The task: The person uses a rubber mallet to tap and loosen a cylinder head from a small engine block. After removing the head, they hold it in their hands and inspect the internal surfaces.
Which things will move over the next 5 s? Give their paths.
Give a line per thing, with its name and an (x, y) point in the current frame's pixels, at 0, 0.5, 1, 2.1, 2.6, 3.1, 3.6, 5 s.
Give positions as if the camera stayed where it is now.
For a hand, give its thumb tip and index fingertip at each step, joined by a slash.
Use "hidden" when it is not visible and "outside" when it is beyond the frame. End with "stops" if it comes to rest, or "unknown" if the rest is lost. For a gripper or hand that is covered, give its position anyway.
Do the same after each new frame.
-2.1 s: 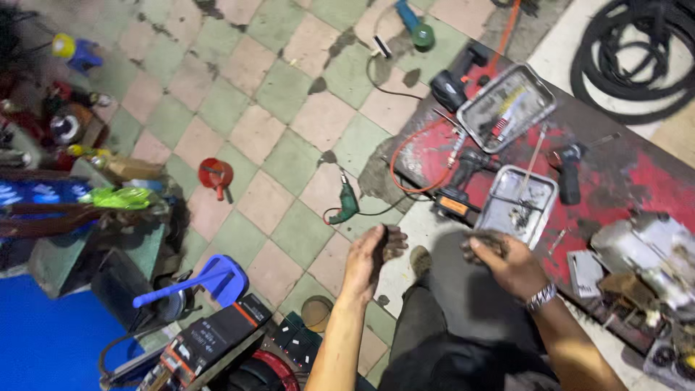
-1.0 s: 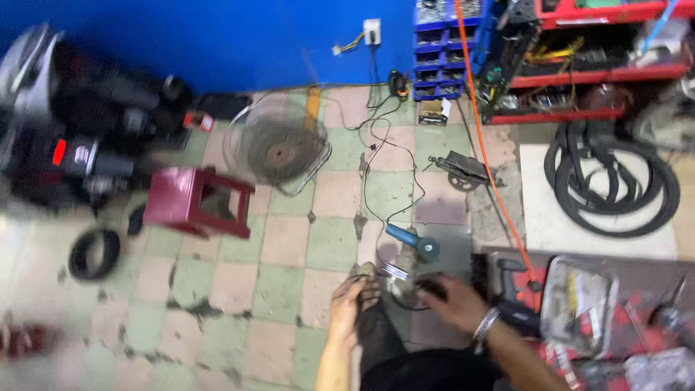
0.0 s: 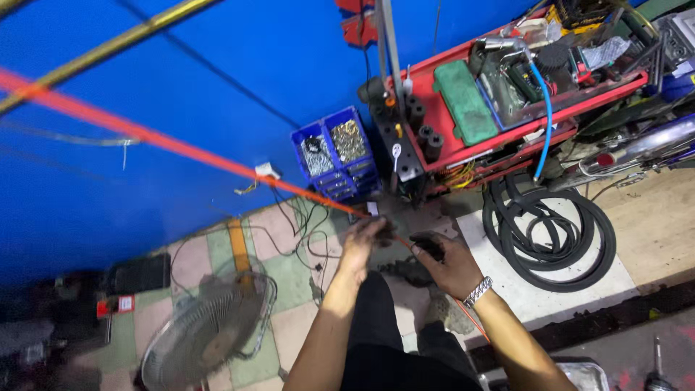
rubber mallet with yellow handle: hidden (358, 85) (399, 102) outside outside outside outside outside
left hand: (380, 222)/(386, 219) (368, 89)/(354, 75) (408, 102)/(382, 99) outside outside outside outside outside
right hand: (415, 250)/(414, 239) (405, 206)/(412, 204) (429, 258)/(437, 258) outside outside outside outside outside

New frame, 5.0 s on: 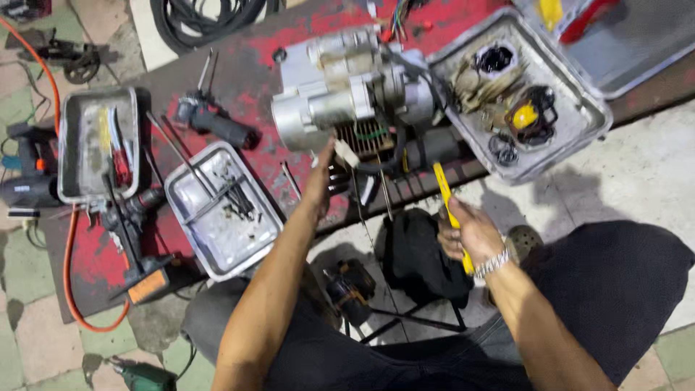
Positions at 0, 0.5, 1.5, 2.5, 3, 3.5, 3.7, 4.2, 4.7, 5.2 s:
rubber mallet with yellow handle: (441, 176) (487, 125) (428, 168) (430, 173) (440, 177) (440, 186) (441, 168) (343, 93) (320, 53) (333, 88)
small silver engine block with finned cylinder: (350, 96) (345, 100) (351, 99) (344, 99) (337, 96) (329, 92) stops
small flat white box: (359, 143) (359, 143) (359, 143) (359, 143) (362, 138) (364, 133) (365, 131) (357, 120) (367, 122) (362, 129)
left hand: (326, 146)/(342, 151) (336, 134)/(352, 129) (333, 137)/(346, 136) (351, 52)/(345, 67) unknown
right hand: (450, 201)/(446, 218) (487, 156)/(480, 173) (434, 186)/(438, 204) (446, 205)/(451, 218) (457, 206)/(458, 229) (459, 214)/(455, 233) (460, 199)/(467, 221) (364, 104)/(390, 100) (359, 74)/(390, 68) (356, 95)/(378, 80)

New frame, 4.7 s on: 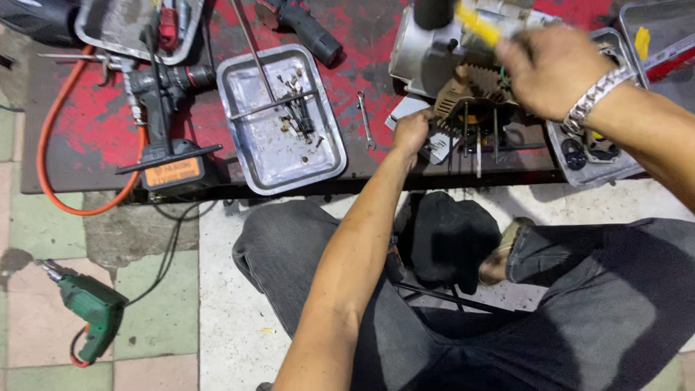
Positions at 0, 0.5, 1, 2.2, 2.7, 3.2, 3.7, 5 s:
rubber mallet with yellow handle: (469, 20) (453, 63) (389, 148) (314, 128) (375, 153) (339, 134) (336, 129) (366, 114)
small silver engine block with finned cylinder: (472, 49) (472, 49) (472, 49) (446, 71) (448, 70) (453, 75) (446, 71) (463, 62)
left hand: (424, 121)/(437, 114) (423, 125)/(434, 126) (389, 134)/(399, 144) (327, 132)/(337, 155) (362, 144)/(361, 159) (338, 135)/(347, 156) (336, 128)/(343, 152) (372, 117)/(370, 141)
right hand: (506, 61)/(523, 75) (483, 82)/(501, 80) (424, 195)/(436, 177) (468, 124)/(461, 124) (469, 121)/(466, 118) (469, 122)/(464, 117) (459, 124)/(459, 120) (447, 116)/(444, 121)

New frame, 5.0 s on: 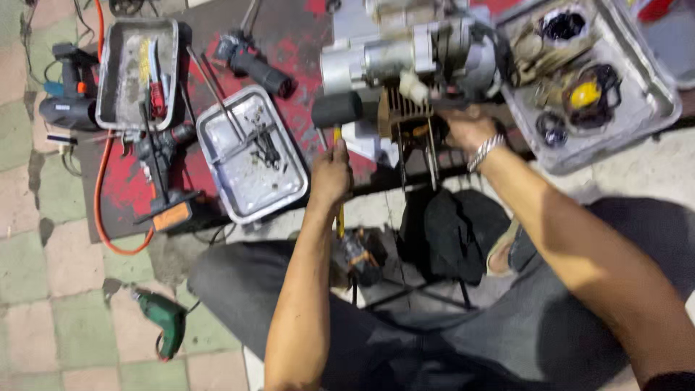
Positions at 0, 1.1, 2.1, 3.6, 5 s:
rubber mallet with yellow handle: (338, 137) (497, 187) (485, 165) (473, 172) (454, 198)
small silver engine block with finned cylinder: (410, 56) (422, 56) (399, 71) stops
left hand: (343, 138)/(351, 159) (519, 207)/(495, 206) (358, 135)/(360, 143) (363, 127)/(369, 135) (355, 118)/(361, 125)
right hand: (439, 102)/(443, 104) (503, 230)/(476, 219) (499, 193)/(478, 215) (491, 191)/(492, 222) (456, 207)/(442, 227)

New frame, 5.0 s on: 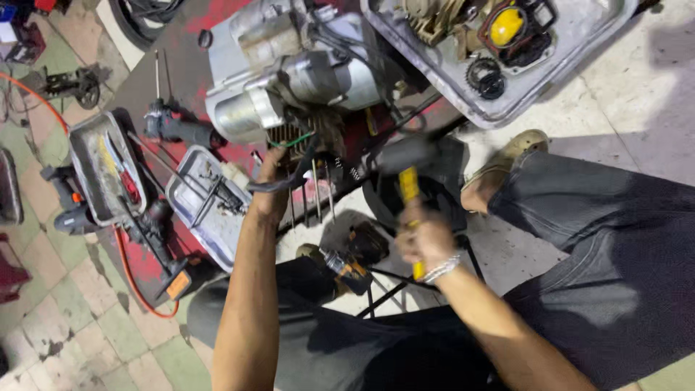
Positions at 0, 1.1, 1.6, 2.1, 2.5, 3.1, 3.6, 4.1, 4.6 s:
rubber mallet with yellow handle: (408, 182) (410, 173) (435, 180) (262, 228) (294, 199) (290, 191) (311, 166) (263, 190) (271, 214)
small silver engine block with finned cylinder: (291, 76) (291, 73) (298, 65) (298, 65) (293, 71) (300, 63) (298, 57) (300, 59) (293, 70)
left hand: (276, 142)/(292, 139) (283, 139)/(300, 136) (282, 174)/(289, 169) (272, 227)/(286, 231) (292, 205)/(301, 203) (287, 197)/(301, 192) (293, 186)/(301, 177) (278, 195)/(295, 193) (287, 200)/(292, 195)
right hand: (413, 192)/(404, 217) (412, 193)/(412, 222) (431, 229)/(435, 244) (304, 206)/(321, 179) (266, 53)/(300, 48) (291, 112)/(292, 56) (296, 104)/(292, 51) (302, 100)/(292, 42) (299, 106)/(291, 54)

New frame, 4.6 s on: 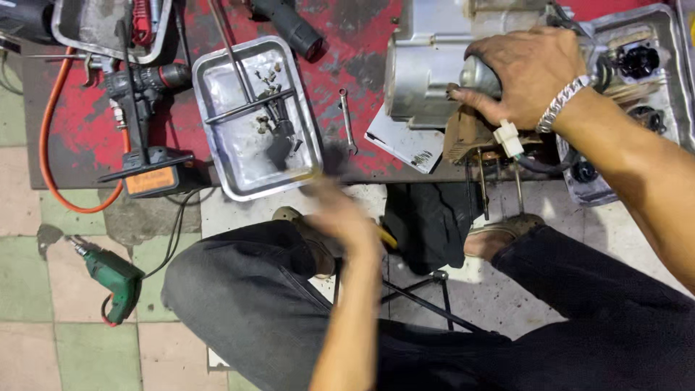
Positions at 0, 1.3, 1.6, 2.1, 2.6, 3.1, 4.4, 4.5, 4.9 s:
rubber mallet with yellow handle: (315, 176) (435, 187) (443, 191) (445, 193) (424, 194) (461, 226) (453, 243) (452, 242) (447, 241)
small silver engine block with finned cylinder: (478, 65) (509, 59) stops
left hand: (352, 174)/(347, 169) (441, 201)/(448, 197) (443, 201)/(453, 201) (442, 201)/(449, 200) (429, 203)/(440, 206) (461, 227)/(467, 227) (450, 200)/(450, 204) (462, 204)/(466, 212) (488, 211)/(487, 215)
right hand: (458, 101)/(484, 50) (475, 252)/(473, 242) (481, 260)/(480, 251) (478, 263)/(474, 254) (445, 258)/(444, 248) (445, 253)/(436, 253) (441, 246)/(428, 251) stops

